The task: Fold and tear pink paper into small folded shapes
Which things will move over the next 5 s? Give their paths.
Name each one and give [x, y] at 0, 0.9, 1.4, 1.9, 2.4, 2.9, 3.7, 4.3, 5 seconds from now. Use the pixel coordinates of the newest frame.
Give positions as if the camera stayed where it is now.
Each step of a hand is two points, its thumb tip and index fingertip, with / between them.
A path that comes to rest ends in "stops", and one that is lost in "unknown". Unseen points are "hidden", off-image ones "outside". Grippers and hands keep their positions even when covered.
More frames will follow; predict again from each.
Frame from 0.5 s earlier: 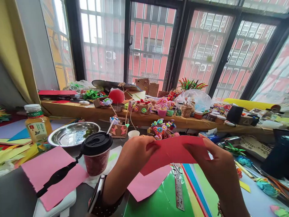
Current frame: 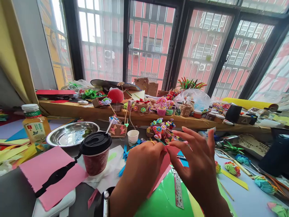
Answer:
pink paper sheet: [164, 164] [170, 149] [173, 155] [173, 156] [174, 158] [174, 158] [174, 159] [165, 203] [173, 205]
left hand: [160, 150]/[160, 157] [163, 154]/[168, 154] [164, 154]/[168, 160] [165, 155]/[169, 160] [165, 156]/[169, 163] [164, 156]/[168, 161] [165, 157]/[169, 162] [168, 177]/[173, 183] [173, 178]/[177, 185]
right hand: [171, 149]/[169, 146] [176, 151]/[171, 150] [177, 152]/[172, 153] [178, 152]/[172, 153] [177, 153]/[171, 154] [177, 153]/[170, 153] [176, 152]/[169, 153] [176, 179]/[178, 184] [179, 179]/[179, 185]

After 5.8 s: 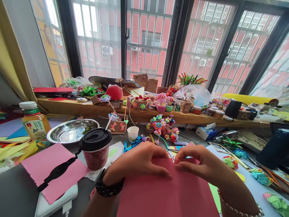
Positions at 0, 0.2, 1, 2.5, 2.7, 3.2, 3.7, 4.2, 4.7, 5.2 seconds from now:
pink paper sheet: [172, 192] [172, 191] [175, 193] [173, 199] [175, 199] [179, 199] [200, 192] [171, 140] [171, 129] [164, 130]
pink paper square: hidden hidden hidden hidden hidden hidden [143, 185] [149, 175] stops
left hand: [173, 176]/[170, 171] [171, 176]/[164, 173] [170, 173]/[159, 172] [162, 197]/[150, 181] [159, 199]/[148, 180] [160, 197]/[150, 182] [153, 163]/[149, 164] [156, 132]/[157, 142] [161, 130]/[161, 138] [160, 125]/[161, 132]
right hand: [175, 164]/[176, 169] [177, 170]/[174, 168] [179, 172]/[184, 175] [180, 199]/[185, 189] [177, 195]/[176, 189] [177, 195]/[174, 187] [183, 172]/[186, 172] [179, 131]/[177, 129] [182, 132]/[178, 122] [178, 137]/[167, 129]

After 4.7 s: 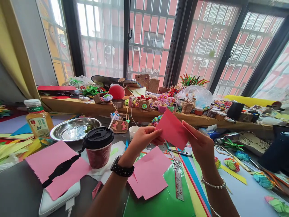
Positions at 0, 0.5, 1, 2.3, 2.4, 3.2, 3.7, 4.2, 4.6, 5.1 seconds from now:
pink paper sheet: [174, 129] [168, 130] [166, 135] [177, 155] [176, 153] [173, 145] [175, 151] [175, 161] [173, 157] [168, 149]
left hand: [164, 129]/[164, 138] [164, 124]/[165, 131] [163, 130]/[162, 135] [175, 143]/[174, 149] [173, 139]/[172, 147] [167, 134]/[167, 138] [164, 133]/[163, 135] [171, 147]/[170, 148] [168, 144]/[170, 147] [164, 138]/[164, 142]
right hand: [185, 133]/[181, 123] [181, 137]/[171, 128] [183, 132]/[177, 124] [182, 135]/[178, 137] [181, 137]/[177, 136] [177, 139]/[175, 141] [176, 142]/[176, 144] [172, 149]/[168, 151] [175, 147]/[171, 149] [186, 142]/[183, 143]

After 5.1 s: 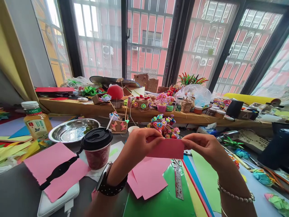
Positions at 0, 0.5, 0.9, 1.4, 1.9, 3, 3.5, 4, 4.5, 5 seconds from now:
pink paper sheet: [166, 148] [168, 150] [168, 153] [175, 147] [167, 145] [170, 150] [166, 148] [170, 151] [173, 150] [167, 146]
left hand: [161, 137]/[162, 141] [163, 141]/[166, 143] [160, 147]/[162, 150] [153, 133]/[155, 134] [160, 141]/[161, 144] [164, 143]/[165, 135] [157, 142]/[158, 145] [161, 145]/[163, 147] [164, 143]/[165, 142] [159, 141]/[160, 144]
right hand: [184, 141]/[181, 143] [173, 143]/[170, 145] [175, 147]/[171, 150] [184, 142]/[180, 144] [185, 140]/[183, 142] [174, 145]/[169, 146] [181, 142]/[176, 143] [173, 146]/[169, 148] [174, 145]/[169, 145] [185, 135]/[183, 134]

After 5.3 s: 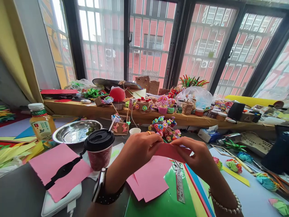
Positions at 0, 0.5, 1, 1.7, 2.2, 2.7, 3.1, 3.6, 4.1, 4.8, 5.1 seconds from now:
pink paper sheet: [171, 152] [171, 152] [161, 135] [171, 136] [174, 138] [173, 145] [175, 147] [178, 153] [180, 156] [180, 166] [182, 174]
left hand: [161, 143]/[163, 145] [166, 145]/[168, 146] [152, 133]/[154, 134] [164, 134]/[165, 123] [180, 145]/[168, 123] [178, 138]/[175, 131] [171, 137]/[171, 136] [175, 143]/[177, 142] [176, 144]/[178, 145] stops
right hand: [174, 147]/[169, 148] [176, 147]/[170, 148] [189, 133]/[187, 133] [172, 139]/[171, 146] [173, 143]/[172, 151] [171, 150]/[178, 159] [182, 141]/[180, 140] [181, 143]/[177, 141] [182, 143]/[179, 144] [183, 145]/[179, 150] [183, 143]/[178, 146]

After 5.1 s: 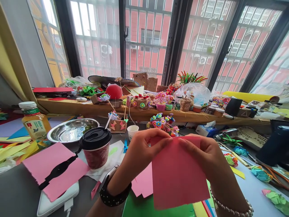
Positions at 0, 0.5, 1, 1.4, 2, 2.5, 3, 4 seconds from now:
pink paper sheet: [178, 171] [177, 168] [178, 170] [177, 170] [178, 171] [180, 173] [177, 166] [177, 157]
left hand: [171, 140]/[173, 143] [172, 142]/[170, 145] [173, 142]/[172, 144] [174, 145]/[173, 147] [173, 144]/[173, 146] stops

